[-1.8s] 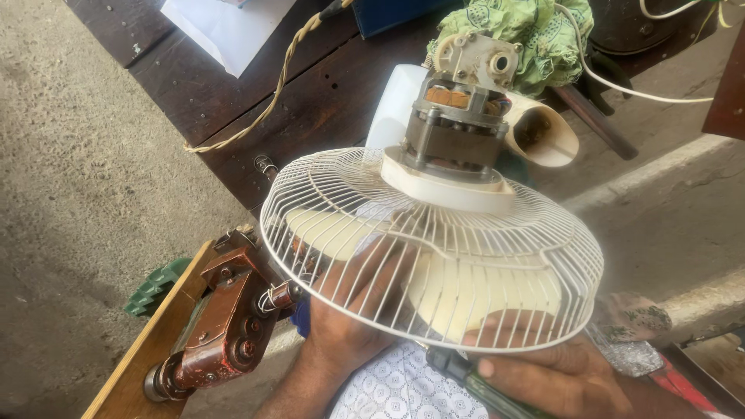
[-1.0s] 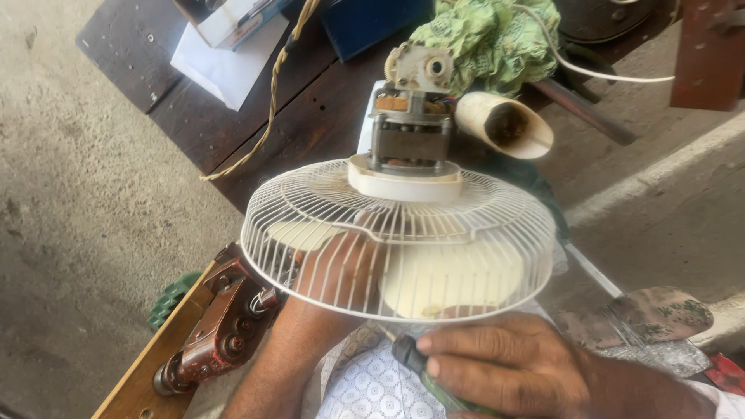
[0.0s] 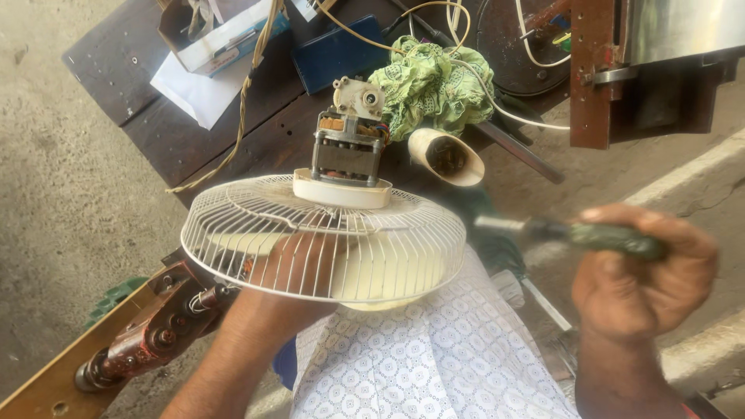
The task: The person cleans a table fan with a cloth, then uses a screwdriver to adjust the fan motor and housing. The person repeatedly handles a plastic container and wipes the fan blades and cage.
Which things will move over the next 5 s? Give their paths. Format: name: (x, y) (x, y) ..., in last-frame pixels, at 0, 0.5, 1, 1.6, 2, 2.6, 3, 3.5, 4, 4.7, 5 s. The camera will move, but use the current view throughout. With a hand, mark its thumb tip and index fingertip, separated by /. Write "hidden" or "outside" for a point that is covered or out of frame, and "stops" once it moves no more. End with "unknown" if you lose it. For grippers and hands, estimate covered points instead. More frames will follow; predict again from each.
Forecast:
green-handled screwdriver: (582, 235) (618, 255) hidden hidden hidden hidden hidden hidden hidden hidden hidden
cream plastic container with slanted opening: (446, 157) (446, 157) (446, 157) (446, 157) (446, 157) (446, 157) (446, 157) (446, 157) (451, 169) (447, 325) outside
left hand: (337, 281)/(347, 245) (342, 273)/(351, 224) (340, 282)/(333, 218) (316, 277)/(347, 228) (341, 286)/(356, 236) (327, 309)/(320, 297) (338, 281)/(330, 263) (348, 279)/(346, 264) (339, 351)/(348, 342) (335, 382)/(337, 356) (341, 319)/(339, 296)
right hand: (614, 254)/(646, 226) (630, 270)/(640, 249) (440, 302)/(454, 283) (447, 246)/(446, 228) (446, 242)/(439, 228) (487, 231)/(477, 219) (489, 189)/(500, 175) (459, 93)/(465, 63) (437, 197)/(451, 159) (434, 332)/(452, 304) outside/(391, 403)

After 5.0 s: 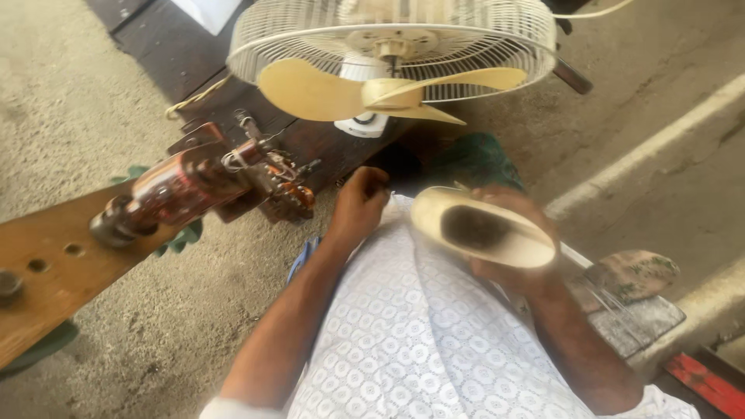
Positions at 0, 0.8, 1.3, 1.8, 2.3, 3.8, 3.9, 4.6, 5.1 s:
cream plastic container with slanted opening: (482, 227) (461, 223) (437, 228) (406, 234) (402, 237) (408, 237) (412, 248) (398, 231) (403, 235)
left hand: (389, 191)/(385, 170) (383, 181)/(378, 155) (370, 250)/(397, 185) (338, 230)/(372, 194) (315, 256)/(360, 190) (376, 307)/(336, 191) (390, 330)/(334, 207) (352, 330)/(328, 199) (339, 315)/(332, 202)
right hand: (467, 255)/(487, 203) (436, 261)/(455, 211) (432, 305)/(436, 199) (421, 304)/(398, 222) (416, 321)/(402, 222) (432, 324)/(412, 215) (428, 331)/(414, 214) (413, 346)/(411, 213) (419, 329)/(415, 203)

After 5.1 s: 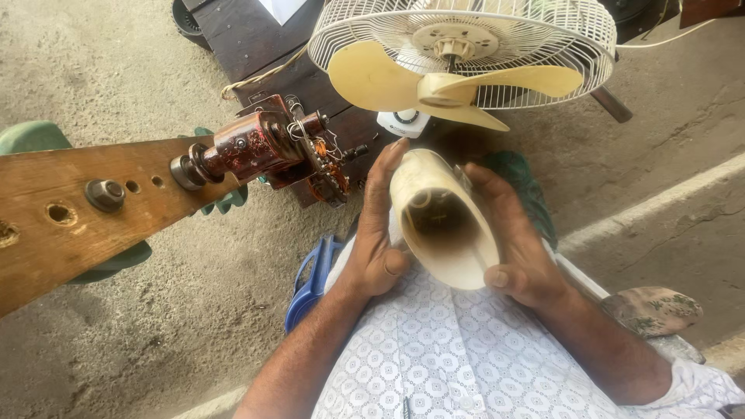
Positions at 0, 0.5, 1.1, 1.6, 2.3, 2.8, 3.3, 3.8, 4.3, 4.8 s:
cream plastic container with slanted opening: (442, 218) (444, 218) (444, 210) (441, 210) (448, 202) (449, 199) (449, 194) (442, 202) (445, 204) (472, 200)
left hand: (400, 258)/(393, 157) (400, 260)/(395, 157) (415, 233)/(378, 189) (407, 222)/(407, 205) (420, 227)/(423, 205) (424, 237)/(411, 198) (423, 227)/(409, 205) (417, 210)/(423, 200) (435, 229)/(428, 219) (445, 210)/(446, 202)
right hand: (483, 274)/(472, 166) (486, 270)/(474, 169) (480, 262)/(490, 163) (473, 264)/(490, 163) (468, 255)/(491, 157) (455, 257)/(496, 158) (447, 261)/(493, 164) (464, 255)/(501, 157) (476, 246)/(497, 161) (515, 236)/(509, 170)

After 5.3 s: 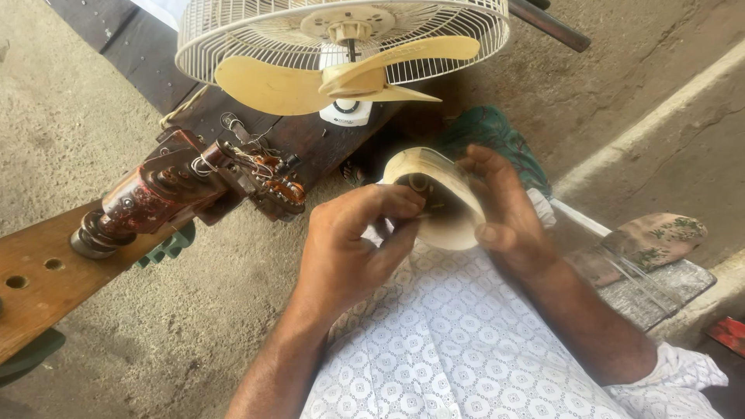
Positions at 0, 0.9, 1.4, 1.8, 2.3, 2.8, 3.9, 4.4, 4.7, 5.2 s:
cream plastic container with slanted opening: (435, 197) (433, 199) (432, 203) (429, 204) (441, 213) (424, 214) (405, 207) (393, 203) stops
left hand: (416, 219)/(412, 214) (411, 213)/(422, 202) (403, 228)/(404, 213) (402, 214)/(406, 200) (332, 213)/(328, 201) (367, 243)/(361, 230) (354, 260)/(347, 245) (366, 252)/(363, 236) (368, 261)/(363, 244) (363, 252)/(363, 230)
right hand: (477, 231)/(471, 150) (476, 229)/(465, 153) (477, 235)/(465, 155) (474, 239)/(463, 154) (487, 250)/(471, 148) (452, 260)/(459, 160) (450, 261)/(443, 154) (428, 269)/(448, 150) (430, 268)/(451, 150) (431, 270)/(455, 156)

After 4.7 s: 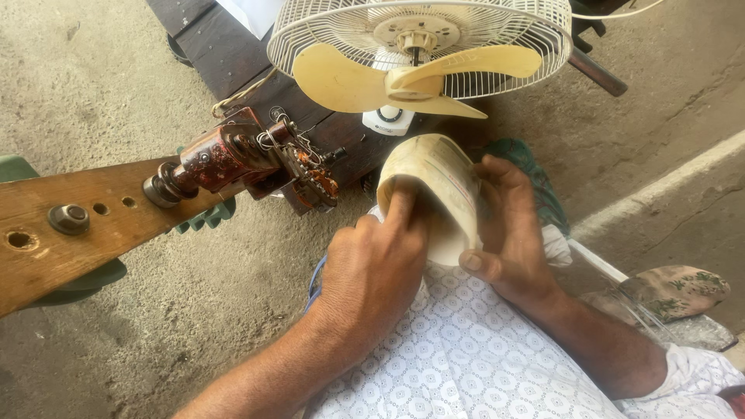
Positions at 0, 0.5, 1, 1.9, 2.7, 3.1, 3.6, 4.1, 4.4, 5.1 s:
cream plastic container with slanted opening: (432, 194) (433, 200) (441, 199) (425, 204) (413, 201) (416, 207) (413, 212) (407, 216) (408, 212) (488, 186)
left hand: (395, 251)/(392, 234) (389, 244)/(391, 223) (388, 222)/(399, 195) (383, 240)/(398, 218) (408, 243)/(395, 229) (388, 233)/(395, 222) (394, 244)/(403, 236) (405, 261)/(433, 244) (415, 277)/(426, 264) (423, 246)/(428, 215)
right hand: (460, 257)/(489, 154) (461, 259)/(491, 160) (463, 256)/(494, 159) (455, 251)/(487, 166) (450, 243)/(488, 166) (453, 244)/(492, 164) (454, 247)/(487, 165) (454, 249)/(488, 165) (461, 246)/(488, 160) (532, 217)/(537, 157)

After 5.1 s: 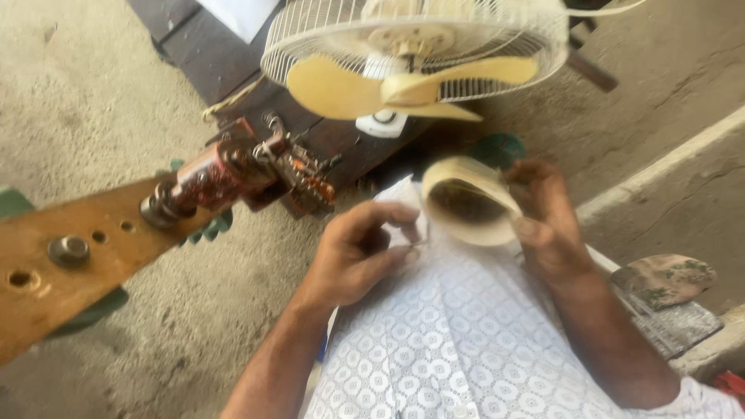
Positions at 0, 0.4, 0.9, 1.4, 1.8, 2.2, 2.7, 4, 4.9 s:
cream plastic container with slanted opening: (469, 203) (613, 60) outside outside outside stops
small metal screw: (417, 244) (415, 210) (413, 170) (396, 164) (391, 108) hidden hidden hidden hidden
left hand: (411, 255)/(414, 225) (411, 220)/(412, 208) (416, 189)/(411, 175) (405, 171)/(387, 154) (389, 119)/(390, 104) (385, 16)/(383, 13) (404, 41)/(400, 36) (388, 80)/(387, 79) (384, 82)/(383, 79)
right hand: (514, 225)/(517, 163) (644, 87)/(639, 73) outside outside outside (520, 75)/(513, 81) (451, 107)/(460, 91) (440, 102)/(440, 85) (438, 101)/(436, 83)

